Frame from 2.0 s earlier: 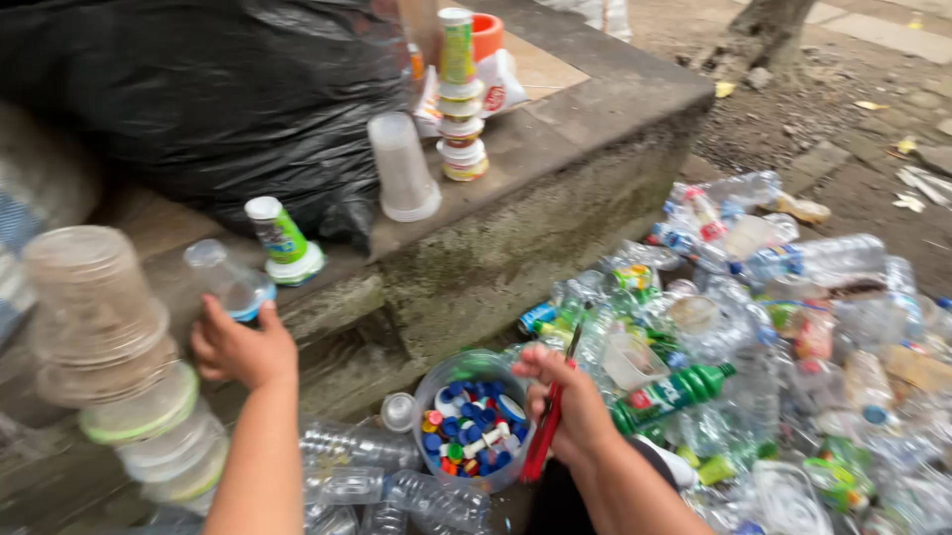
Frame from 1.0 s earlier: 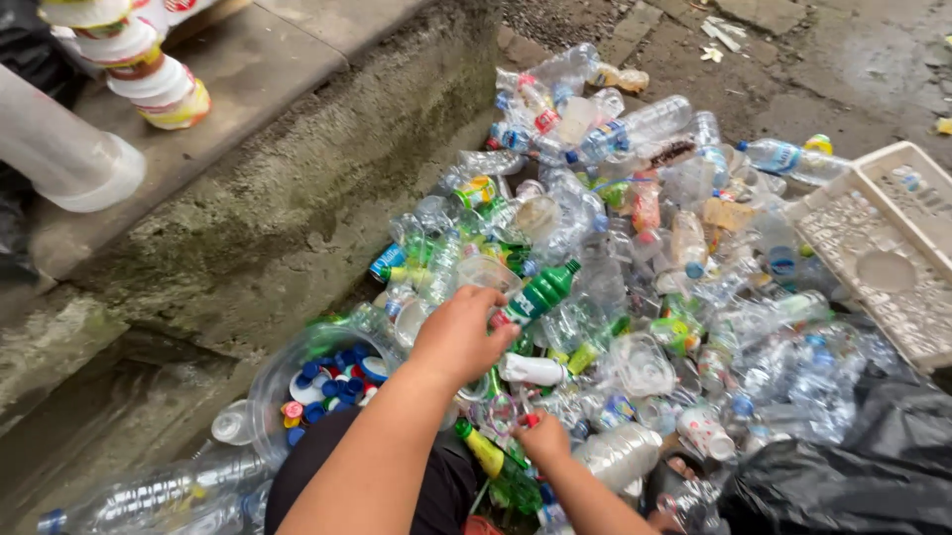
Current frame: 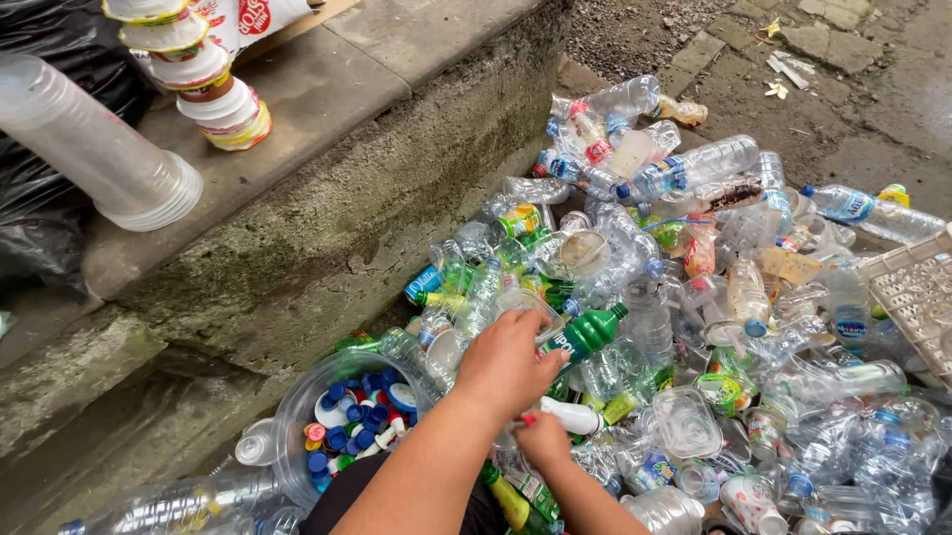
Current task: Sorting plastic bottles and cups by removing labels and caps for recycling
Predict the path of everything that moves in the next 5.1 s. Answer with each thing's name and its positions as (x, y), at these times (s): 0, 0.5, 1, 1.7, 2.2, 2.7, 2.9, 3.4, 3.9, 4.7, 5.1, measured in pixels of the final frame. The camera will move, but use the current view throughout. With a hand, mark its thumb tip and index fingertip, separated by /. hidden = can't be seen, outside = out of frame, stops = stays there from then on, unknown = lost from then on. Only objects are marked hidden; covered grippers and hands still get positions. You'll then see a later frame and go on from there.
red-handled knife: (525, 421) (644, 376) (749, 386) (741, 478) (746, 462) (728, 467) (744, 475) (749, 475) (751, 428) (750, 409) (747, 441)
clear plastic cup: hidden hidden (674, 383) (680, 397) (662, 400) (646, 398) (651, 400) (574, 360) (246, 426) (261, 433) (268, 430)
left hand: (557, 356)/(543, 327) (591, 405)/(581, 351) (664, 435)/(659, 358) (643, 403)/(641, 365) (648, 413)/(622, 367) (627, 382)/(603, 358) (635, 418)/(614, 358) (554, 373)/(528, 316) (225, 444)/(211, 408) (238, 444)/(243, 408) (260, 447)/(255, 408)
right hand: (518, 433)/(517, 424) (609, 372)/(603, 361) (698, 386)/(704, 396) (727, 413)/(721, 412) (699, 415)/(707, 411) (682, 416)/(677, 425) (710, 405)/(695, 415) (749, 388)/(705, 392) (721, 387)/(698, 396) (719, 392)/(700, 401) (720, 404)/(700, 411)

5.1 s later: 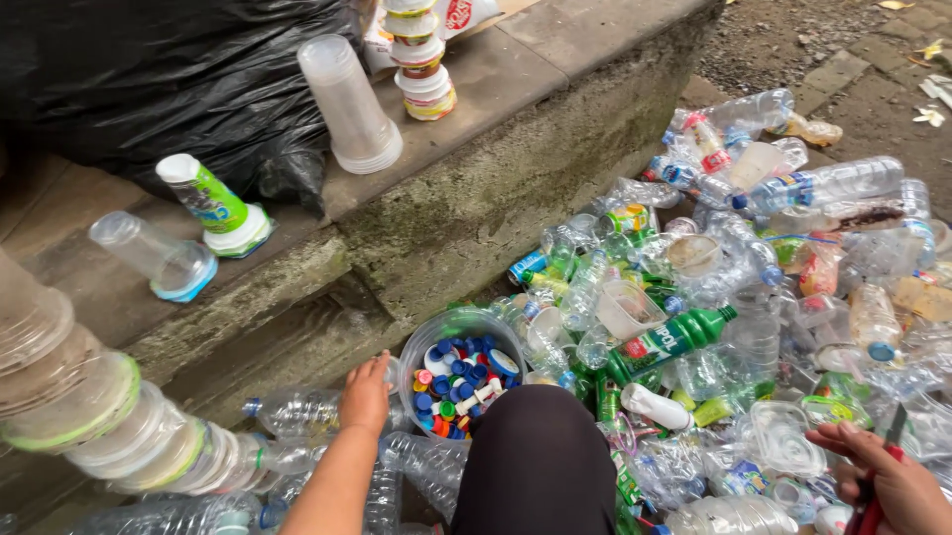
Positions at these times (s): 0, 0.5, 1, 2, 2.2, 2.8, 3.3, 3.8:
red-handled knife: (882, 473) (879, 506) (869, 510) (787, 498) (768, 492) (881, 512) (857, 505) (851, 484)
clear plastic cup: (390, 374) (385, 379) hidden hidden hidden (419, 382) hidden hidden
clear cup with blue rim and printed lid: hidden hidden hidden hidden hidden (812, 447) (800, 398) (815, 389)
left hand: (385, 386)/(384, 352) (381, 393)/(381, 367) (422, 351)/(414, 322) (697, 418)/(682, 383) (696, 417)/(680, 384) (707, 428)/(689, 398) (816, 427)/(777, 389) (792, 394)/(784, 388)
right hand: (854, 428)/(826, 434) (857, 439)/(829, 446) (836, 463)/(836, 451) (763, 504)/(793, 499) (752, 495)/(780, 485) (858, 477)/(853, 483) (860, 439)/(840, 466) (827, 432)/(797, 435)

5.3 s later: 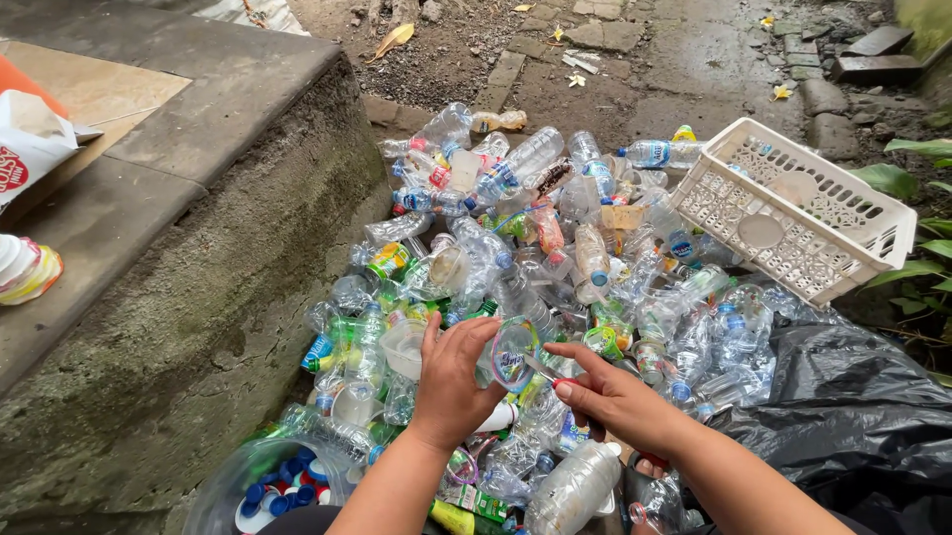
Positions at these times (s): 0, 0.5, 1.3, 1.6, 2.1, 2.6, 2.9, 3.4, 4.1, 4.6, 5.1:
clear cup with blue rim and printed lid: (509, 354) (504, 358) (503, 354) (500, 359) (495, 354) (497, 359) (495, 360) (493, 354) (489, 355) (485, 363) (489, 367)
left hand: (512, 377)/(503, 326) (515, 383)/(494, 335) (519, 381)/(498, 343) (535, 389)/(490, 331) (521, 385)/(486, 332) (526, 389)/(494, 327) (524, 395)/(496, 331) (513, 386)/(498, 335) (507, 392)/(495, 336) (500, 400)/(501, 350) (500, 406)/(505, 358)
right hand: (559, 386)/(544, 350) (555, 395)/(533, 352) (559, 385)/(534, 349) (555, 392)/(530, 358) (552, 391)/(531, 358) (554, 394)/(531, 355) (549, 396)/(528, 355) (549, 390)/(527, 358) (553, 398)/(531, 352) (551, 406)/(523, 362) (552, 411)/(526, 361)

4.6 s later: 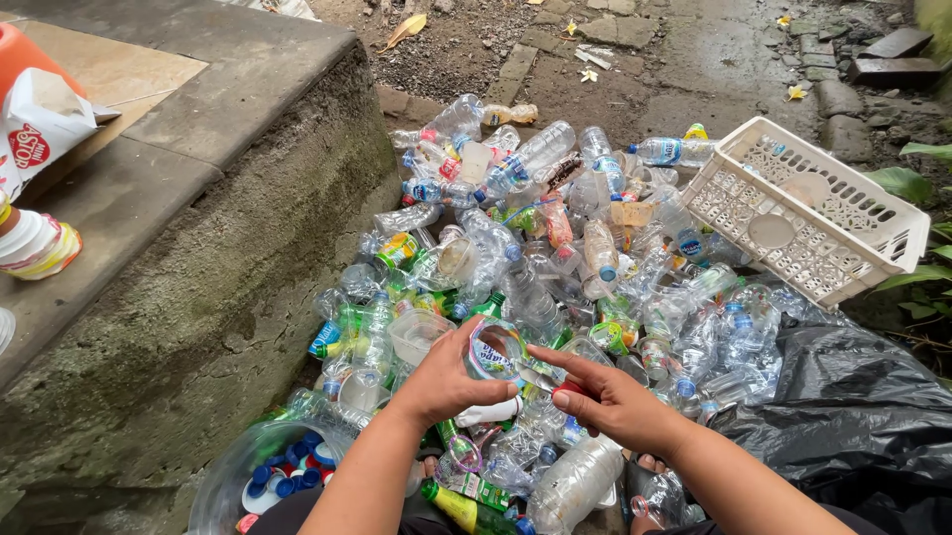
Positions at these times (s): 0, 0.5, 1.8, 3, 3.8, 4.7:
red-handled knife: (562, 388) (566, 391) (602, 387) (565, 388) (569, 379) (568, 381)
clear cup with blue rim and printed lid: (492, 354) (496, 358) (509, 362) (513, 373) (515, 356) (499, 346)
left hand: (507, 390)/(508, 341) (507, 396)/(512, 349) (507, 389)/(514, 349) (491, 336)/(513, 356) (552, 401)/(509, 325) (520, 385)/(500, 319)
right hand: (557, 398)/(530, 353) (558, 402)/(533, 352) (584, 362)/(568, 319) (557, 400)/(531, 367) (558, 380)/(539, 351) (563, 391)/(542, 347)

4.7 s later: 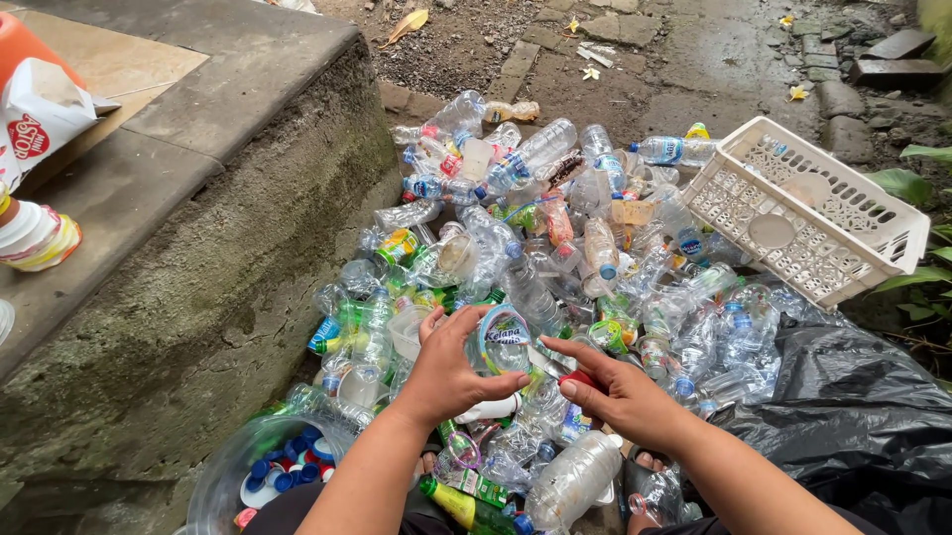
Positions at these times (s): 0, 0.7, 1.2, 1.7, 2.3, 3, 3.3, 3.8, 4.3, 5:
red-handled knife: (570, 379) (567, 382) (572, 370) (559, 374) (561, 376) (582, 367) (566, 382) (572, 377) (580, 374) (596, 368)
clear cup with blue rim and printed lid: (501, 343) (503, 346) (506, 329) (500, 329) (510, 330) (506, 334) (510, 337) (519, 343) (517, 346) (535, 359)
left hand: (522, 383)/(503, 316) (512, 380)/(498, 317) (519, 337)/(483, 324) (518, 332)/(501, 340) (515, 340)/(504, 346) (507, 335)/(496, 350) (517, 345)/(500, 353) (526, 354)/(509, 362) (522, 358)/(504, 364) (530, 372)/(513, 373)
right hand: (565, 389)/(544, 345) (558, 394)/(534, 357) (559, 379)/(543, 340) (545, 384)/(533, 344) (547, 381)/(545, 335) (567, 371)/(557, 327) (554, 391)/(544, 349) (555, 382)/(547, 347) (562, 379)/(554, 341) (562, 357)/(565, 351)

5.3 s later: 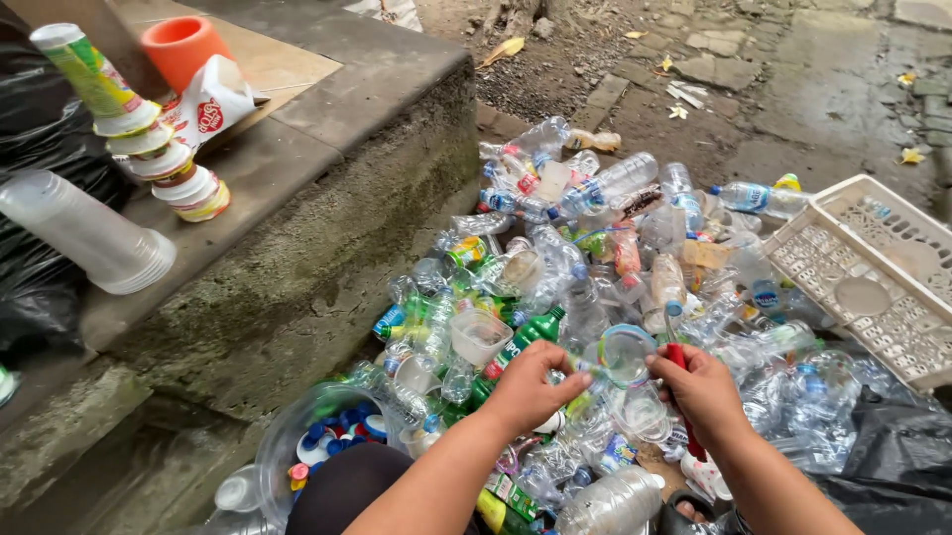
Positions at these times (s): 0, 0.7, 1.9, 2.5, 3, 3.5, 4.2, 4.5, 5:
red-handled knife: (683, 383) (639, 387) hidden hidden (540, 436) (648, 462) (644, 443) (616, 533) (663, 481)
clear cup with blue rim and printed lid: (620, 355) (569, 337) outside outside outside hidden hidden hidden hidden
left hand: (583, 382)/(567, 383) (529, 341)/(530, 336) outside outside outside unknown
right hand: (656, 361)/(657, 356) (621, 344)/(613, 337) unknown

